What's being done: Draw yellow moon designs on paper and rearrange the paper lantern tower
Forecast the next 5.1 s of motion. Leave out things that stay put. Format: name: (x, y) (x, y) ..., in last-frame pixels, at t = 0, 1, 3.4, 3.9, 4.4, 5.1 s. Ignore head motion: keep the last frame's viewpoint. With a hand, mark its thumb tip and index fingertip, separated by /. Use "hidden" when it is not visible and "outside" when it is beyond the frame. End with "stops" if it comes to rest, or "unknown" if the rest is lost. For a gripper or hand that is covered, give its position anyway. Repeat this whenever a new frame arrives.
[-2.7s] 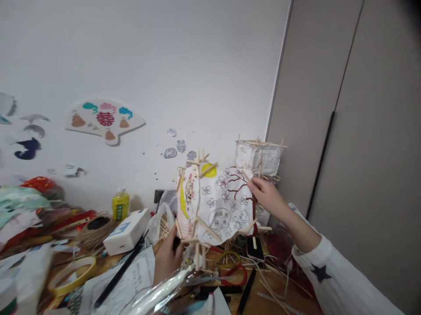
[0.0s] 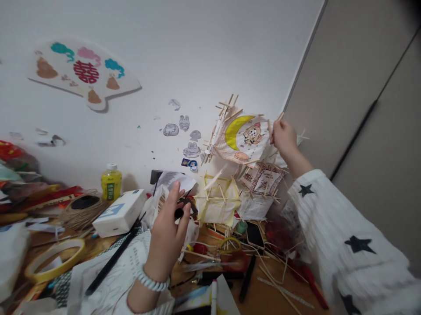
black marker with yellow band: (179, 213) (190, 213) (203, 300) (196, 305) (196, 305) (216, 266)
white paper sheet with yellow moon drawing: (210, 299) (210, 299) (210, 299) (210, 299) outside outside
white marker with red tip: (214, 297) (214, 297) hidden (232, 260) (237, 262) (237, 262)
left hand: (189, 205)/(178, 181) (199, 209)/(193, 190) outside/(198, 299) unknown

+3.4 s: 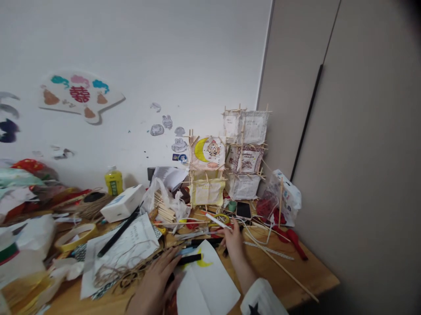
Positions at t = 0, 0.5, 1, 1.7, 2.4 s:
black marker with yellow band: (189, 259) (183, 263) (183, 263) (198, 232) (228, 215)
white paper sheet with yellow moon drawing: (205, 282) (205, 282) (203, 296) (203, 293) (199, 287)
loose tangle of brown twine: (125, 277) (125, 277) (125, 277) (125, 277) (178, 235)

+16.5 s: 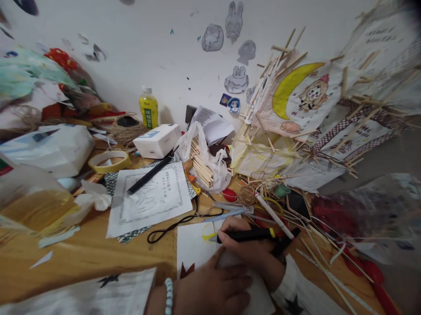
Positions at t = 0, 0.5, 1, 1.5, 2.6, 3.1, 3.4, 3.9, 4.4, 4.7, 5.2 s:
black marker with yellow band: (249, 234) (244, 238) (243, 237) (244, 237) (245, 234) (254, 232) (257, 236) (248, 234) (239, 244) stops
white paper sheet with yellow moon drawing: (210, 262) (210, 262) (210, 262) (210, 262) (210, 262) (214, 270) (228, 270) (219, 275) (218, 279) stops
left hand: (244, 311)/(245, 301) (243, 313)/(247, 303) (243, 312)/(250, 301) (244, 309)/(248, 299) (243, 310)/(247, 302) (245, 307)/(249, 293) (219, 270)/(215, 272) (194, 253)/(196, 257) (193, 253)/(201, 256) (193, 254)/(200, 255) (191, 252)/(196, 257)
right hand: (220, 232)/(222, 240) (217, 236)/(219, 242) (215, 237)/(217, 242) (217, 235)/(219, 241) (220, 232)/(222, 239) (225, 228)/(222, 226) (228, 224)/(225, 219) (219, 233)/(216, 233) (213, 244)/(210, 245) stops

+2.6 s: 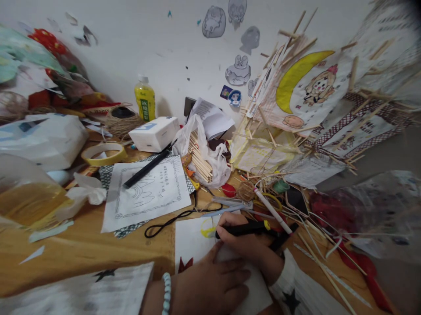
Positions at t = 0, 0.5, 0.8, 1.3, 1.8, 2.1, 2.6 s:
black marker with yellow band: (243, 229) (254, 228) (256, 231) (248, 230) (238, 239) stops
white paper sheet with yellow moon drawing: (209, 259) (212, 264) (226, 264) (217, 269) (216, 273) stops
left hand: (241, 303)/(245, 295) (243, 300)/(247, 286) (217, 264)/(213, 266) (192, 248)/(194, 251) (192, 248)/(200, 250) (192, 249)/(199, 250) (190, 247)/(194, 252)
right hand: (219, 227)/(220, 234) (224, 223)/(220, 221) (227, 219)/(224, 214) (218, 228)/(214, 228) (212, 239)/(209, 240) stops

